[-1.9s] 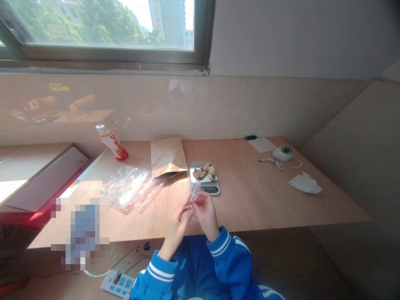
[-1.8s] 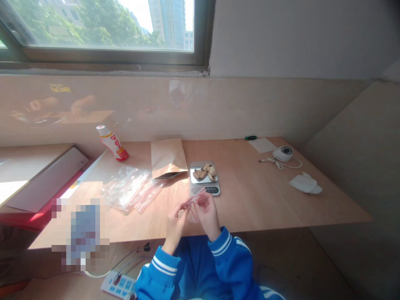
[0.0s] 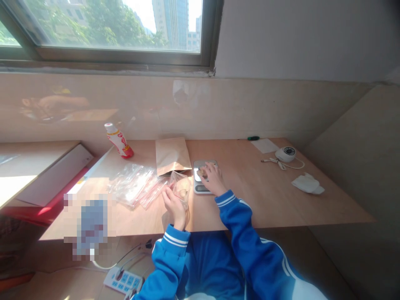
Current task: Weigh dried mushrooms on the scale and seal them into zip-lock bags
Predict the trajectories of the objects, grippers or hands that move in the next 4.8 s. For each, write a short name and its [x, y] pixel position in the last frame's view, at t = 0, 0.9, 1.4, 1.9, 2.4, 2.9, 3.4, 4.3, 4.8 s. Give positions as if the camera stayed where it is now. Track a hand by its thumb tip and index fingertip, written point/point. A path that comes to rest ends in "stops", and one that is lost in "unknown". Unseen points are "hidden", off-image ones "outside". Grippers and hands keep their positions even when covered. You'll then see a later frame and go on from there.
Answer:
clear zip-lock bag: [180, 189] [185, 191] [186, 189] [187, 189] [187, 186] [199, 192] [202, 194] [202, 197] [203, 198]
handful of pale dried mushrooms: [202, 173] [185, 184] hidden hidden hidden hidden hidden hidden hidden
left hand: [169, 190]/[173, 184] [177, 192]/[180, 188] [177, 195]/[179, 190] [178, 193]/[179, 188] [175, 192]/[179, 181] [186, 185]/[189, 184] [183, 184]/[187, 184] [184, 188]/[187, 189] [184, 189]/[186, 191]
right hand: [202, 175]/[200, 168] [187, 178]/[184, 175] [210, 167]/[209, 166] [197, 176]/[195, 175] [194, 196]/[194, 181] [210, 184]/[201, 182] [218, 180]/[214, 181] [219, 187]/[218, 186] [221, 186]/[218, 187]

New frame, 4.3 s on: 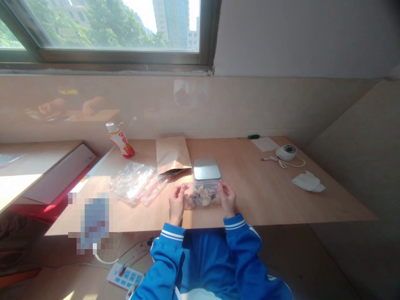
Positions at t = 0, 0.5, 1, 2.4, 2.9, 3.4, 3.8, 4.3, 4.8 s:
left hand: [184, 186]/[187, 187] [184, 187]/[186, 189] [185, 187]/[187, 188] [193, 187]/[192, 185] [193, 187]/[193, 184] [192, 187]/[192, 185] [194, 188]/[194, 186] stops
right hand: [219, 184]/[218, 184] [220, 184]/[218, 185] [219, 184]/[218, 184] [211, 185]/[211, 181] [211, 184]/[210, 183] [211, 185]/[210, 184] [209, 186]/[208, 182] [207, 187]/[207, 187] [204, 189]/[202, 188]

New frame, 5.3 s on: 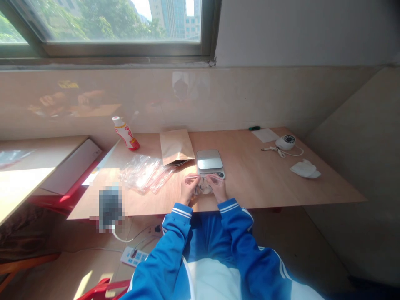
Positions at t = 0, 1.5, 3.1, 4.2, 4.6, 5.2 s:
clear zip-lock bag: [203, 184] [243, 170] [241, 160] stops
left hand: [201, 178]/[200, 177] [183, 174]/[187, 172] unknown
right hand: [207, 177]/[205, 176] [237, 172]/[240, 165] [251, 176]/[251, 172] stops

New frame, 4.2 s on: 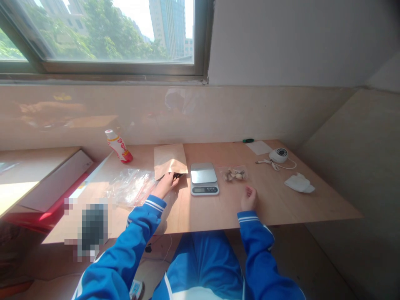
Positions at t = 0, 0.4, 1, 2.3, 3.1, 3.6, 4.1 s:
brown dried mushroom piece: hidden hidden hidden [219, 170] [198, 173] stops
right hand: [246, 190]/[246, 187] [246, 190]/[246, 187] [246, 191]/[245, 187] [221, 171]/[220, 171] [221, 181]/[216, 175] [231, 187]/[226, 183] [233, 186]/[228, 184]

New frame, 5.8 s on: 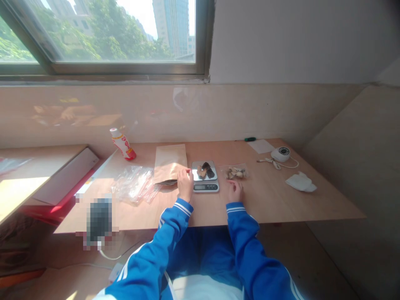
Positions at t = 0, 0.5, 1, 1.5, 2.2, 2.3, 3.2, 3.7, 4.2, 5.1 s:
black and tan dried mushroom piece: hidden hidden hidden hidden hidden hidden [179, 182] [196, 166] stops

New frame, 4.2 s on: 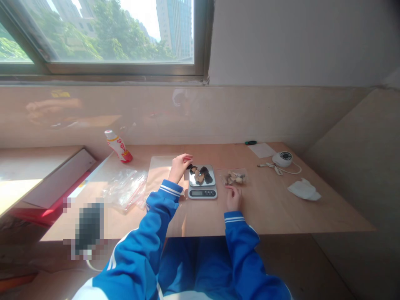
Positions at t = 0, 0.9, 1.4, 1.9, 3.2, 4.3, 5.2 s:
pile of empty zip-lock bags: [125, 189] [125, 189] [125, 189] [125, 189] [125, 189] [125, 189] [139, 202]
dark dried mushroom piece: [208, 178] [208, 178] [208, 178] [208, 178] [214, 180] [239, 199] [236, 200]
left hand: [192, 161]/[193, 160] [198, 180]/[201, 178] [195, 181]/[195, 175] [182, 184]/[179, 177] [154, 199]/[157, 196] [158, 205]/[157, 197] [143, 207]/[140, 200]
right hand: [231, 191]/[226, 188] [230, 190]/[226, 188] [230, 190]/[225, 188] [230, 190]/[225, 188] [213, 181]/[216, 177] [237, 201]/[241, 195] [235, 200]/[238, 196]

